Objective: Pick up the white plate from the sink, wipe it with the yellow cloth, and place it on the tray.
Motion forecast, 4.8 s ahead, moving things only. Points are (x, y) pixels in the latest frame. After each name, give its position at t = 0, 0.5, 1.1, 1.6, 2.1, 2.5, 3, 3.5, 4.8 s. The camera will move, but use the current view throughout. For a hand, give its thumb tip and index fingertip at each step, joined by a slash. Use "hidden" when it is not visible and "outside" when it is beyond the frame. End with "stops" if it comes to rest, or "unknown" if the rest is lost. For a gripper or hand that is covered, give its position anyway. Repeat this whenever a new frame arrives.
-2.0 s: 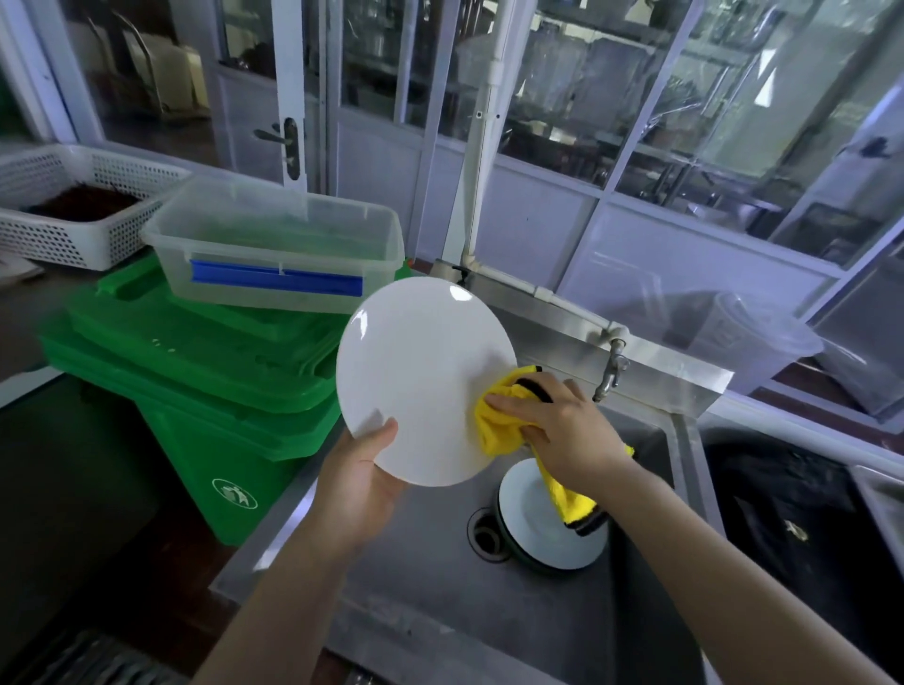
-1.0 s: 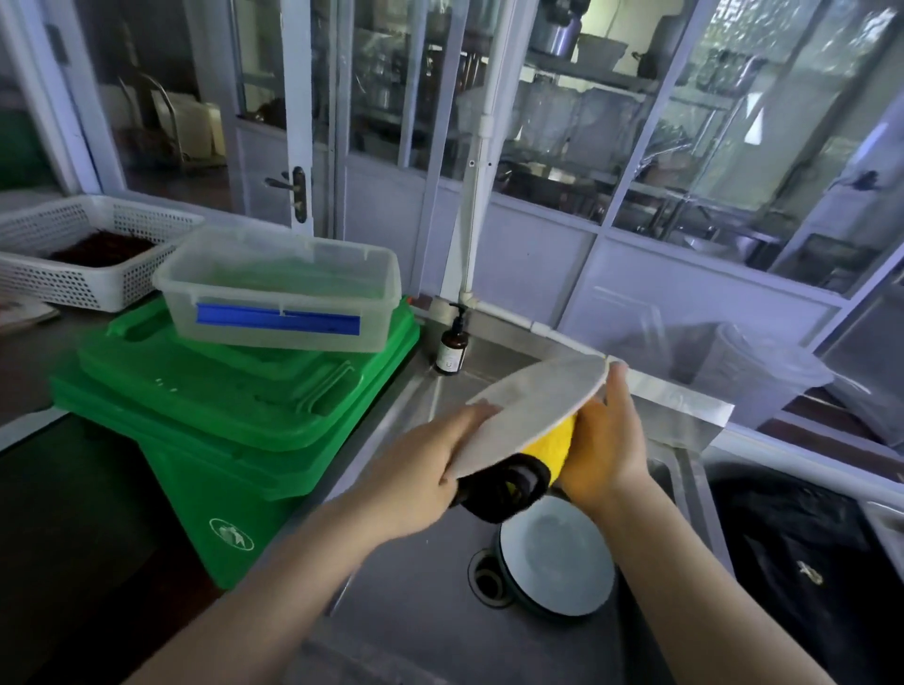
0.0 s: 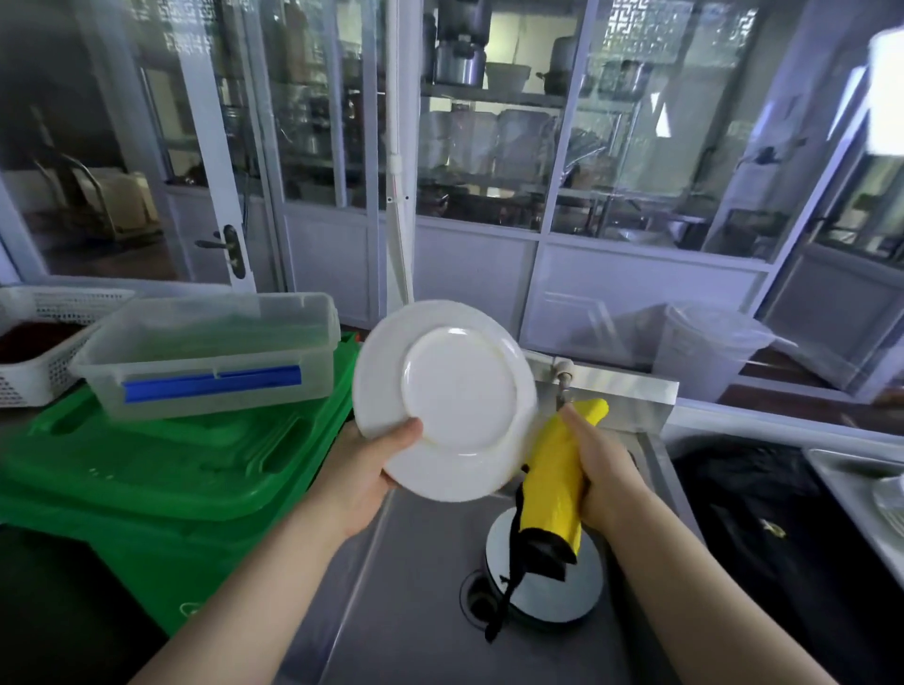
white plate: (444, 400) (462, 411) (415, 448) (401, 417) (397, 380) (402, 405) (413, 431) (429, 437) (465, 436)
yellow cloth with black trim: (552, 487) (527, 434) (439, 422) (504, 453) (424, 505) (488, 464) (500, 470) (478, 465) (584, 522)
left hand: (426, 427)/(425, 395) (451, 466)/(443, 474) (433, 462)/(433, 464) (379, 438)/(383, 412) (379, 402)/(384, 387) (403, 429)/(392, 402) (397, 449)/(405, 414) (420, 467)/(435, 438) (424, 458)/(431, 426)
right hand: (553, 404)/(542, 432) (527, 366)/(536, 335) (448, 391)/(403, 355) (496, 403)/(478, 372) (414, 471)/(386, 436) (478, 432)/(453, 405) (500, 424)/(474, 395) (469, 409)/(450, 371) (553, 411)/(534, 408)

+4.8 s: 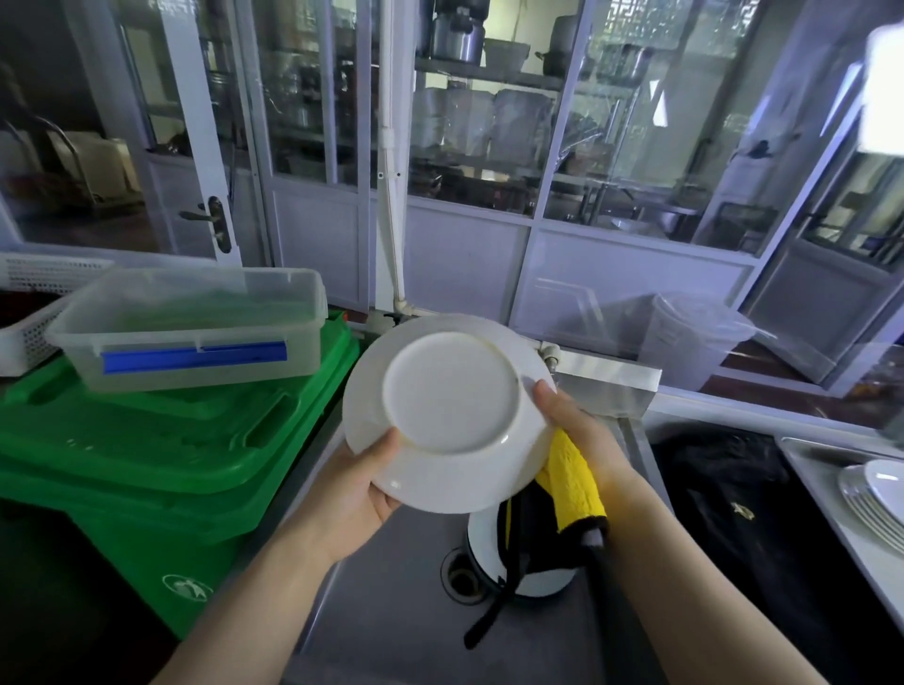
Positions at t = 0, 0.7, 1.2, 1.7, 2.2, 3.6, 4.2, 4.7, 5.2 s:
white plate: (449, 412) (450, 417) (418, 319) (432, 327) (540, 484) (603, 584) (644, 620) (729, 615) outside
yellow cloth with black trim: (561, 494) (577, 447) (506, 408) (498, 439) (617, 500) outside stops
left hand: (408, 433)/(416, 403) (398, 369)/(421, 360) (379, 309)/(383, 298) (398, 336)/(405, 320) (510, 468)/(513, 459) (590, 579)/(548, 598) (540, 599)/(581, 569) (622, 573)/(647, 531) (805, 531)/(810, 486)
right hand: (536, 390)/(518, 387) (550, 360)/(539, 355) (498, 365)/(498, 319) (480, 406)/(470, 364) (603, 464)/(592, 430) (681, 585)/(642, 602) outside/(692, 639) outside/(752, 641) outside

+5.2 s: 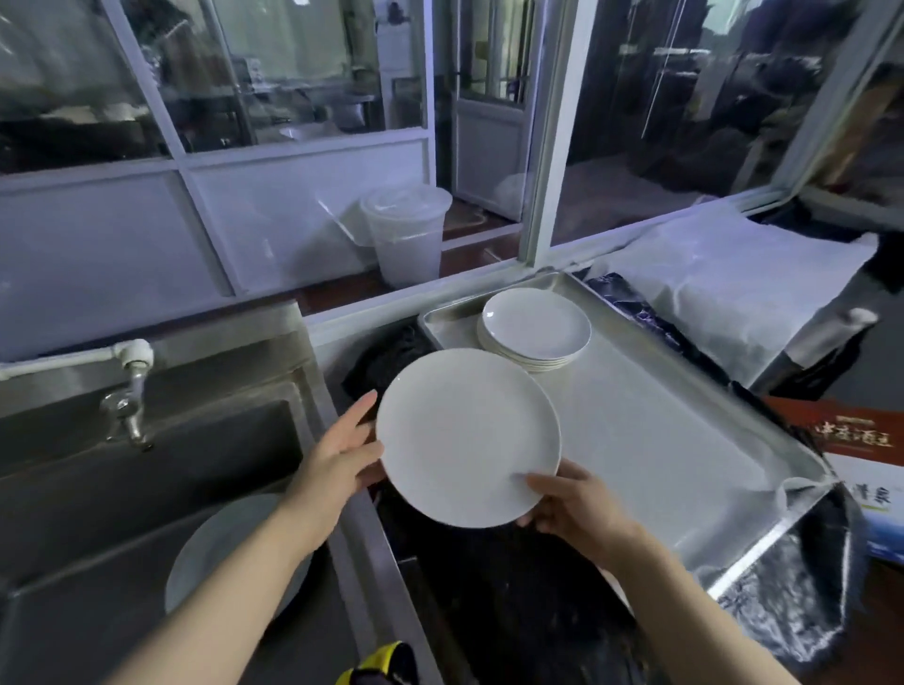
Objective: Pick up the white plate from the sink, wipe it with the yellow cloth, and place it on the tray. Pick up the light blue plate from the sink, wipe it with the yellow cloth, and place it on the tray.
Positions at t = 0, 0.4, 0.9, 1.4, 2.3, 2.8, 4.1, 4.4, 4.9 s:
white plate: (468, 438) (556, 338) (541, 321) stops
light blue deep plate: (233, 562) (233, 562) (233, 562) (233, 562) (233, 562) (233, 562) (246, 563) (248, 565) (252, 571)
left hand: (382, 444)/(376, 391) (386, 380)/(391, 363) (376, 396)/(381, 378) (377, 409)/(388, 382) (364, 422)/(370, 400) (151, 502)/(166, 476) (133, 637)/(138, 630) (182, 610)/(179, 607) (187, 620)/(181, 614)
right hand: (522, 484)/(516, 477) (574, 376)/(570, 375) (558, 347)/(552, 350) (560, 340)/(561, 352) (515, 353)/(505, 387) (356, 427)/(347, 443) (291, 543)/(301, 525) (280, 543)/(310, 505) (289, 544)/(312, 512)

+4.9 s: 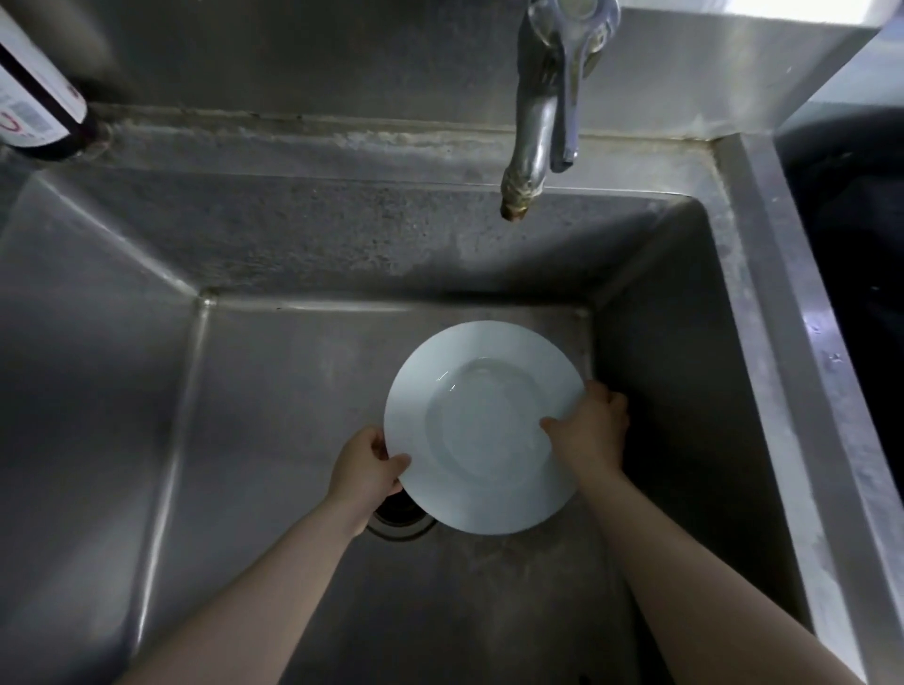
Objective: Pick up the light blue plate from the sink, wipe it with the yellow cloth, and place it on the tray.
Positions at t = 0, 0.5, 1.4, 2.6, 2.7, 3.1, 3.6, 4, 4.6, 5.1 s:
light blue deep plate: (486, 427) (437, 434) hidden hidden hidden hidden hidden hidden hidden hidden
left hand: (404, 454)/(399, 444) (309, 494)/(305, 481) unknown
right hand: (544, 419)/(581, 386) (517, 439)/(582, 407) unknown

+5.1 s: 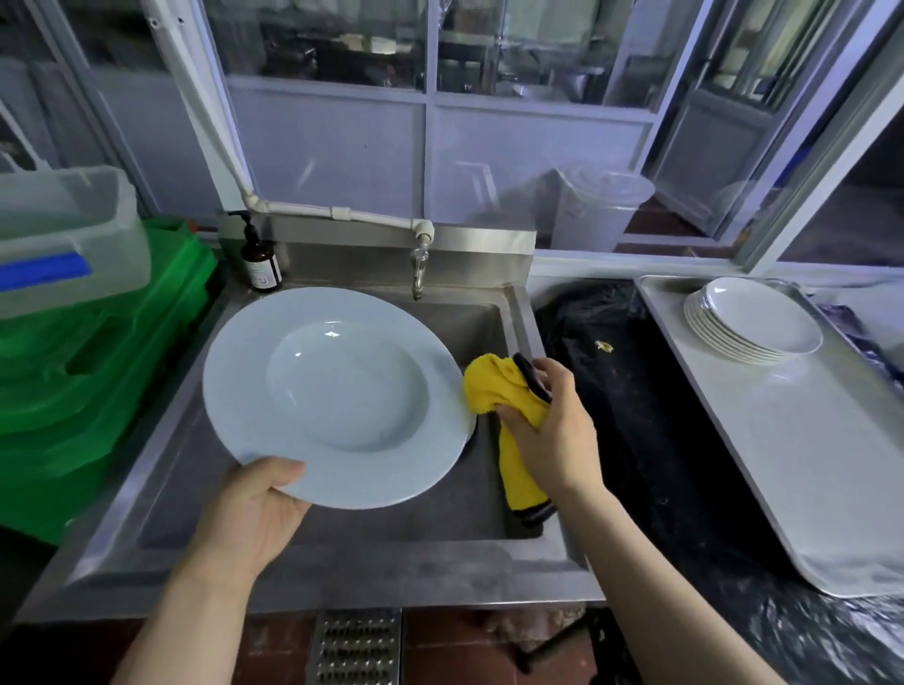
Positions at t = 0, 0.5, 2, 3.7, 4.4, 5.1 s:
yellow cloth with black trim: (514, 428) (374, 384) (266, 365) (298, 355) (399, 356) (445, 381)
light blue deep plate: (339, 395) (299, 394) (293, 392) (119, 284) (167, 332) (254, 355)
left hand: (303, 465)/(308, 398) (287, 469)/(283, 448) (270, 494)/(279, 410) (184, 430)/(171, 371) (191, 449)/(170, 351) (48, 349)/(178, 309)
right hand: (497, 406)/(533, 360) (394, 373)/(343, 345) (260, 329)/(256, 270) (310, 304)/(276, 238) (422, 307)/(428, 286) (380, 319)/(364, 309)

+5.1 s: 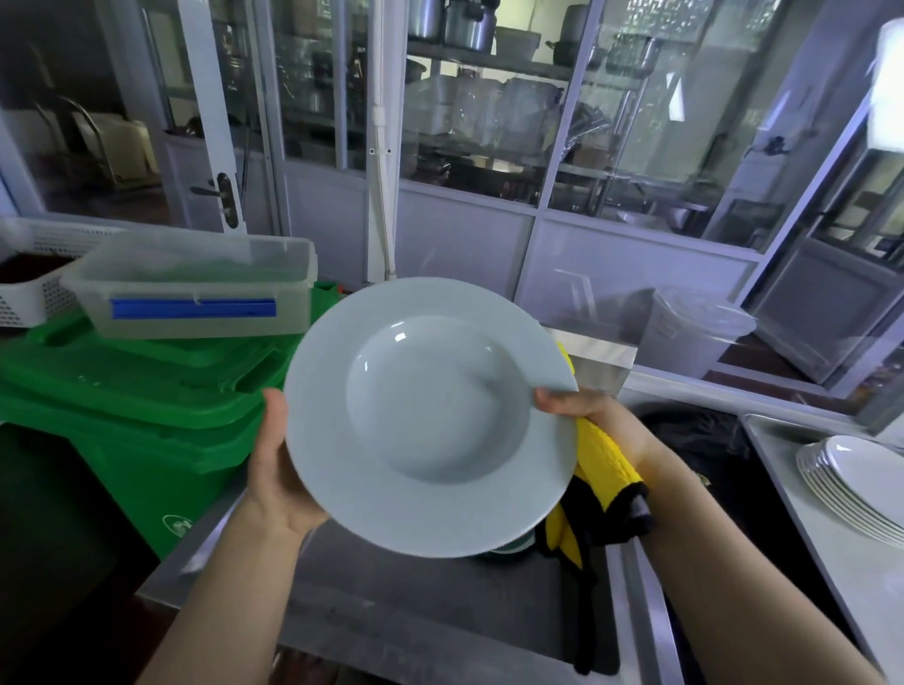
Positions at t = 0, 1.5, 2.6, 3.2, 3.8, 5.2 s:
yellow cloth with black trim: (593, 477) (492, 442) (587, 479) (506, 443) (559, 454) (513, 452)
light blue deep plate: (431, 415) (478, 379) (481, 395) (431, 392) (440, 421) (436, 415)
left hand: (320, 381)/(392, 369) (473, 491)/(479, 356) (421, 411)/(427, 360) (452, 446)/(432, 397) (438, 477)/(426, 419) (429, 466)/(428, 413)
right hand: (532, 408)/(509, 395) (499, 335)/(452, 368) (581, 391)/(570, 394) (492, 440)/(495, 382) (545, 411)/(538, 377) (509, 440)/(477, 402)

